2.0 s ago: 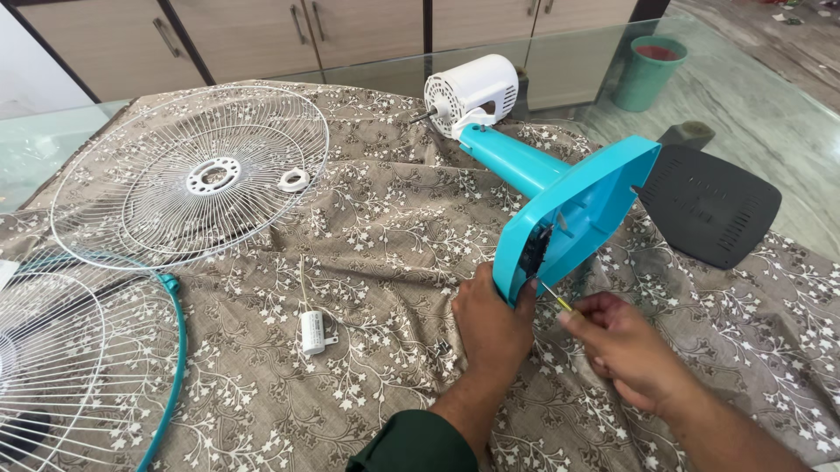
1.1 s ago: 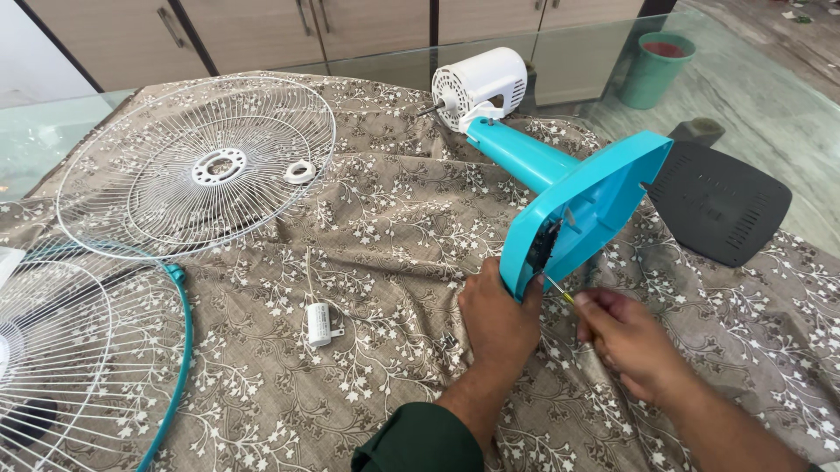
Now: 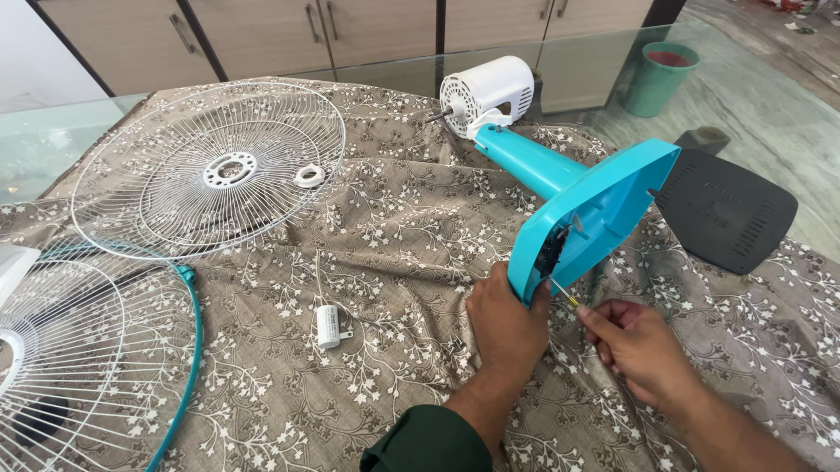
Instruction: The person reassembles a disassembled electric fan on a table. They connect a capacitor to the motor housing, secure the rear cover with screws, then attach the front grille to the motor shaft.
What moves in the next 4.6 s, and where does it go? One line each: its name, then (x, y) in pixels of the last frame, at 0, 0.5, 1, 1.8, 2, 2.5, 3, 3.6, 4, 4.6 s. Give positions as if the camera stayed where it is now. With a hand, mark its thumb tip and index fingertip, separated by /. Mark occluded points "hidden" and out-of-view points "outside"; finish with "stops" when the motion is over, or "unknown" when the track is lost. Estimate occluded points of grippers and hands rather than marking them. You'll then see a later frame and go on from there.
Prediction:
yellow screwdriver: (572, 300) (574, 300) (583, 306) (352, 423) (203, 393) (203, 398) (238, 378) (231, 392) (218, 401) (201, 408)
left hand: (548, 286)/(517, 276) (543, 288)/(514, 274) (541, 295)/(502, 260) (327, 387)/(341, 376) (233, 384)/(238, 378) (245, 392)/(240, 384) (259, 392)/(241, 384) (255, 392)/(242, 386) stops
right hand: (582, 310)/(583, 325) (585, 309)/(584, 325) (592, 307)/(579, 323) (465, 389)/(460, 336) (430, 386)/(428, 348) (460, 311)/(440, 297) (465, 363)/(460, 330) (471, 348)/(463, 331) (447, 330)/(447, 316) (341, 375)/(340, 367)

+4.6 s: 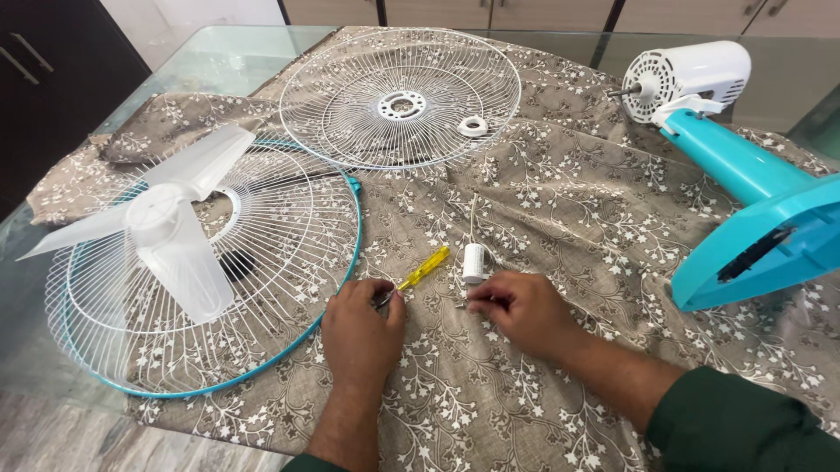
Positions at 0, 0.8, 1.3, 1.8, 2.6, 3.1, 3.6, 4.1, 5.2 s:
white capacitor with wires: (474, 262) (474, 262) (474, 261) (543, 285) (633, 390) (621, 384) (637, 383) (635, 381) (692, 415)
left hand: (397, 294)/(387, 289) (418, 303)/(403, 278) (489, 286)/(471, 238) (552, 309)/(552, 267) (614, 320)/(608, 305) (571, 300)/(561, 297) (549, 307)/(530, 281) (591, 366)/(590, 362) (710, 452)/(692, 408)
right hand: (473, 307)/(471, 301) (748, 347)/(731, 332) (789, 376)/(788, 364) (787, 368)/(782, 352) (707, 376)/(708, 358) (660, 380)/(665, 367) (670, 380)/(679, 364) (648, 402)/(661, 362) (715, 391)/(707, 384)

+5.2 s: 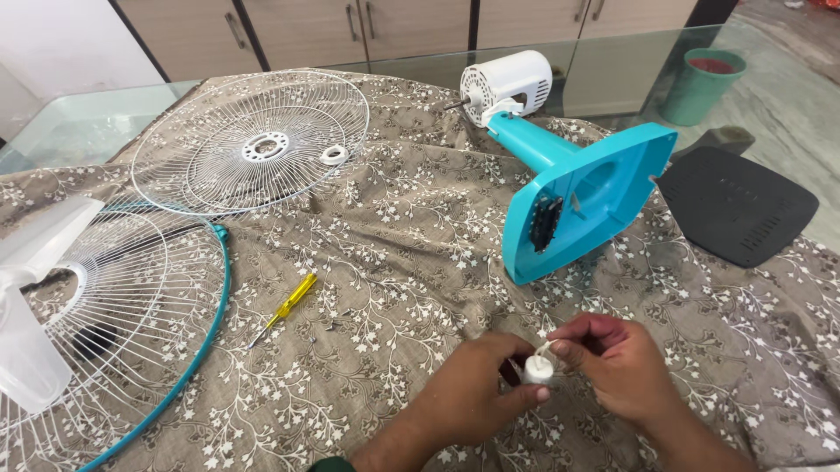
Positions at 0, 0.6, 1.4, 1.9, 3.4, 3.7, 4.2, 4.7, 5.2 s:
turquoise fan stand with white motor: (567, 170) (567, 170) (567, 170) (567, 170) (567, 170) (567, 170) (567, 170) (557, 169) (492, 180)
white capacitor with wires: (538, 370) (422, 383) (251, 400) (270, 415) (582, 301) (581, 298) (588, 309) (603, 305) (548, 283)
left hand: (542, 398)/(532, 364) (414, 368)/(411, 349) (252, 395)/(248, 381) (263, 385)/(254, 377) (580, 302)/(574, 282) (583, 302)/(575, 281) (600, 322)/(588, 294) (511, 255)/(495, 231) (397, 236)/(399, 220)
right hand: (558, 343)/(553, 340) (434, 359)/(445, 356) (356, 326)/(361, 317) (406, 357)/(404, 348) (614, 306)/(612, 296) (614, 302)/(613, 292) (611, 298)/(598, 288) (631, 293)/(620, 287) (571, 268)/(567, 264)

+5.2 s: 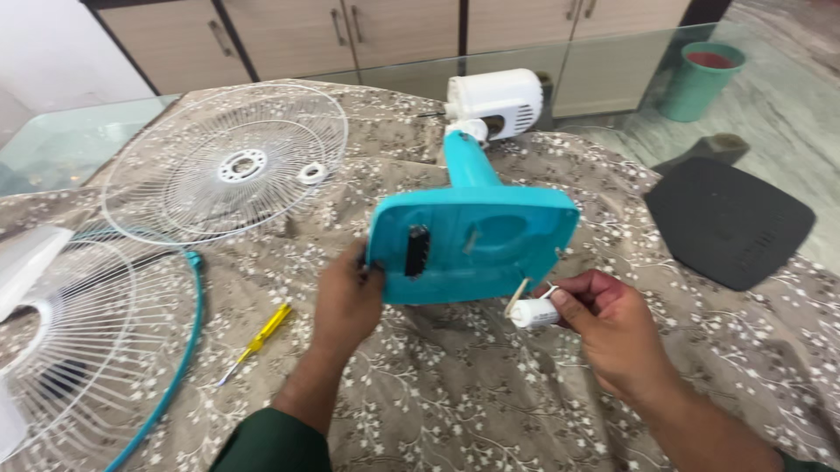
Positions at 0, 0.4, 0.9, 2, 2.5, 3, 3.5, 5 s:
yellow screwdriver: (257, 342) (257, 342) (257, 342) (257, 342) (257, 342) (352, 332) (475, 379) (503, 288)
white capacitor with wires: (535, 312) (471, 276) (466, 263) (463, 261) (465, 256) (468, 255) (466, 259) (472, 253)
left hand: (376, 265)/(378, 248) (385, 279)/(344, 214) (393, 270)/(370, 200) (388, 271)/(370, 207) (319, 305)/(313, 260) (352, 343)/(356, 337) (457, 290)/(461, 263) (464, 268)/(467, 236)
right hand: (559, 296)/(555, 291) (490, 266)/(492, 258) (485, 253)/(487, 245) (480, 247)/(483, 239) (486, 246)/(490, 238) (490, 245)/(489, 236) (487, 246)/(486, 239) (522, 304)/(522, 280)

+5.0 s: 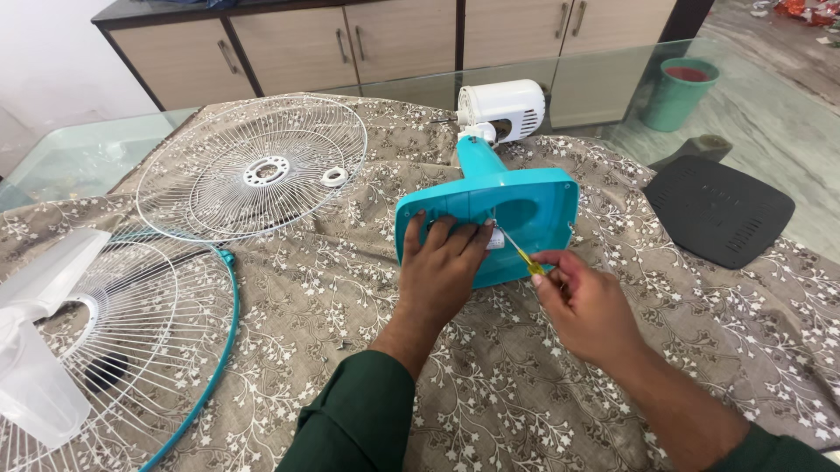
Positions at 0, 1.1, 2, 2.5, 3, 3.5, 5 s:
yellow screwdriver: (528, 261) (527, 267) (515, 272) stops
right hand: (539, 283)/(537, 263) (519, 281)/(542, 269) (519, 263)/(514, 278) (519, 262)/(507, 278) (519, 261)/(500, 280) (522, 258)/(500, 275) (522, 251)/(506, 267)

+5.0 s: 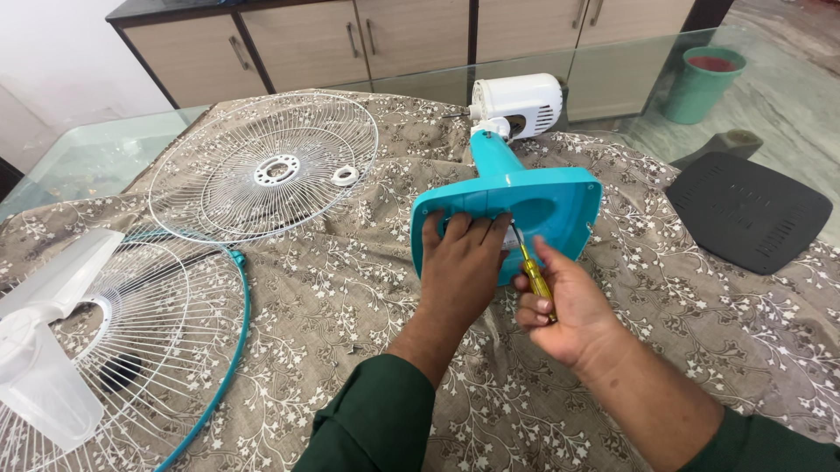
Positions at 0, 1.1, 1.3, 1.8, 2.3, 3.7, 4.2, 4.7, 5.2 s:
yellow screwdriver: (530, 269) (590, 305) (594, 289) (626, 250) stops
black base cover plate: (748, 211) (748, 211) (748, 211) (748, 211) (745, 205) outside (679, 265) (605, 348) (602, 343)
left hand: (503, 253)/(503, 212) (494, 263)/(498, 224) (474, 278)/(473, 252) (438, 282)/(414, 269) (436, 284)/(414, 278) (431, 273)/(418, 262) (450, 246)/(448, 238) (464, 261)/(459, 258) (474, 274)/(474, 271)
right hand: (540, 250)/(523, 267) (579, 315)/(586, 297) (594, 304)/(595, 283) (633, 273)/(630, 245) (724, 255)/(756, 223) outside (802, 258)/(785, 257) (671, 306)/(693, 293) (492, 282)/(481, 264)

